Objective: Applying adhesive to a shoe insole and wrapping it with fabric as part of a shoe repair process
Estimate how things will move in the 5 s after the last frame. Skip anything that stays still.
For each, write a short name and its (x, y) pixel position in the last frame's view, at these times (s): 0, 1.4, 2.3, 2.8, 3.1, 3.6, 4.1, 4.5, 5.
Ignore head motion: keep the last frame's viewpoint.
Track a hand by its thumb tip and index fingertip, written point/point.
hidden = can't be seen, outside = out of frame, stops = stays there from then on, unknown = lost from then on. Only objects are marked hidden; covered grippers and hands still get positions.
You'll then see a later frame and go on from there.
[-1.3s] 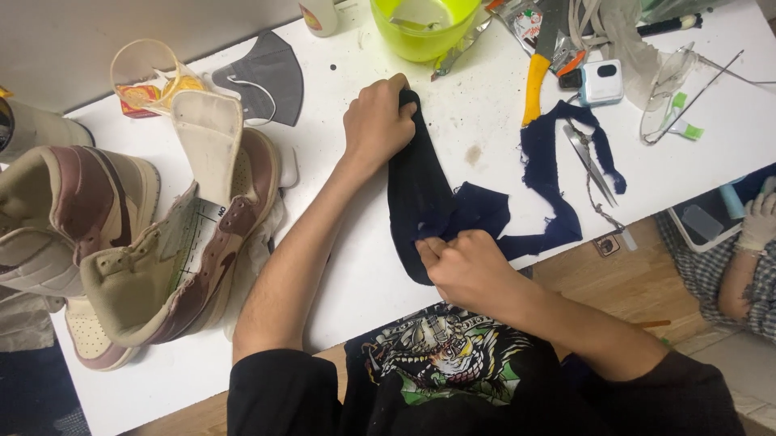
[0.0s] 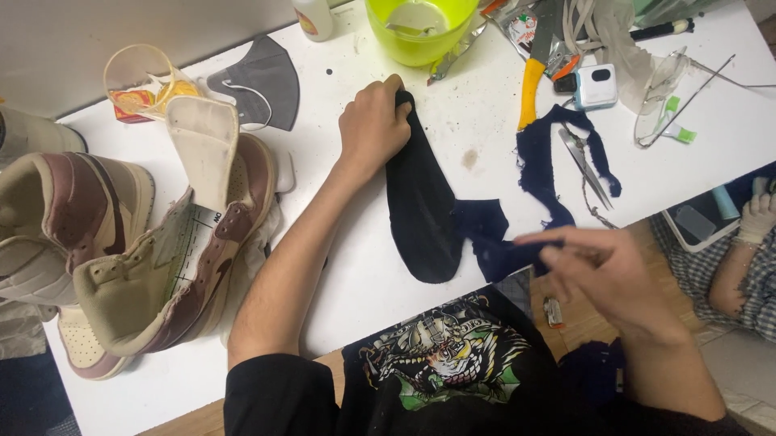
navy blue fabric scrap: (515, 236) (504, 207) (551, 180) (514, 191) (520, 185) (525, 176) (508, 179) (513, 182) (504, 175)
left hand: (398, 109)/(392, 109) (398, 109)/(390, 107) (398, 109)/(391, 107) (397, 110)/(391, 107) (398, 110)/(392, 106) (398, 109)/(392, 106) (399, 108)/(392, 104) (400, 107)/(393, 102) (402, 107)/(398, 94)
right hand: (543, 257)/(521, 244) (463, 290)/(453, 271) (608, 161)/(596, 193) (532, 218)/(545, 182) (586, 187)/(583, 189) (552, 180)/(560, 132) (496, 229)/(504, 178) (534, 173)/(540, 170) (430, 204)/(423, 197)

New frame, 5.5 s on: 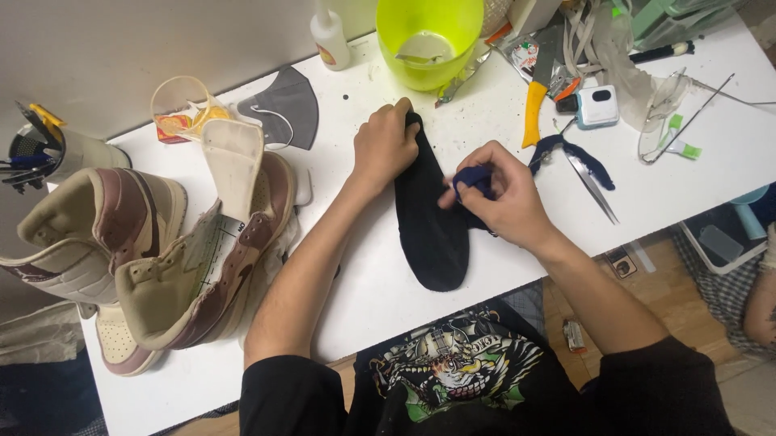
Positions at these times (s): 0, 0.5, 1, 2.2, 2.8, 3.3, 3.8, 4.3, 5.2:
navy blue fabric scrap: (485, 184) (497, 188) (498, 185) (506, 222) (501, 203) (505, 228) (512, 188) (511, 217) (513, 227)
right hand: (456, 193)/(463, 178) (437, 208)/(419, 203) (446, 203)/(423, 204) (496, 279)/(466, 285) (470, 224)/(438, 218) (493, 273)/(461, 273) (479, 206)/(439, 191) (482, 246)/(449, 228) (434, 214)/(410, 208)

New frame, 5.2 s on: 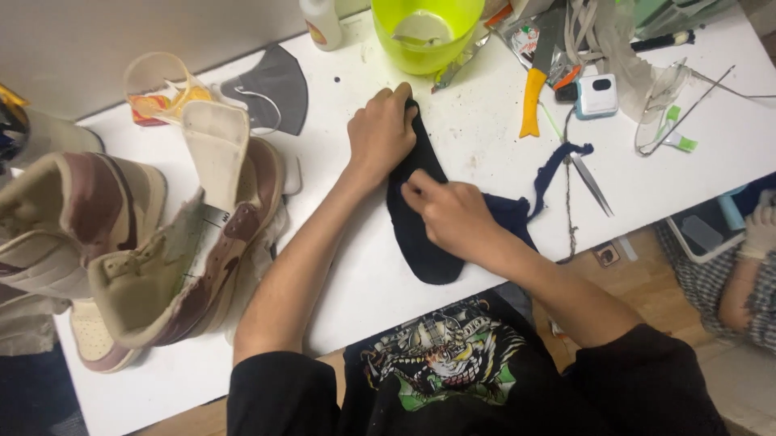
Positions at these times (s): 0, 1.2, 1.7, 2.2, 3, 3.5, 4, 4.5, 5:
navy blue fabric scrap: (512, 216) (525, 217) (506, 226) (505, 231) (502, 226) (538, 211) (500, 226) stops
right hand: (430, 201)/(405, 195) (454, 208)/(420, 198) (456, 248)/(431, 252) (482, 299)/(441, 294) (461, 252)/(427, 245) (467, 212)/(432, 207) (431, 229)/(417, 239) (442, 266)/(426, 276) (465, 285)/(432, 285)

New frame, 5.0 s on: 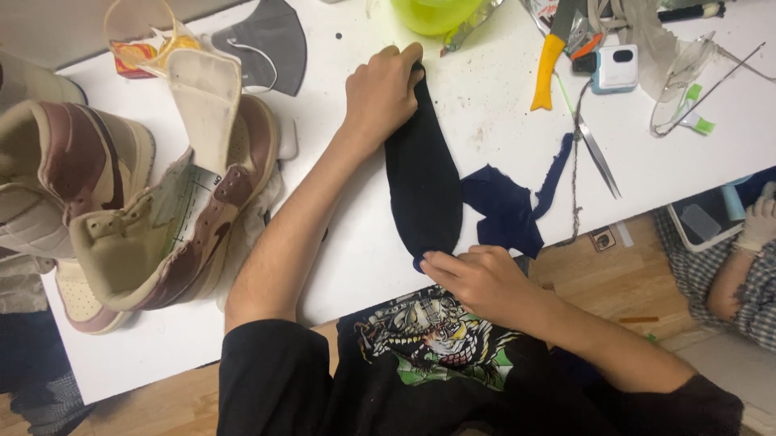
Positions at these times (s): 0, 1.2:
navy blue fabric scrap: (504, 211) (520, 190)
right hand: (461, 265)/(428, 263) (533, 125)/(524, 109)

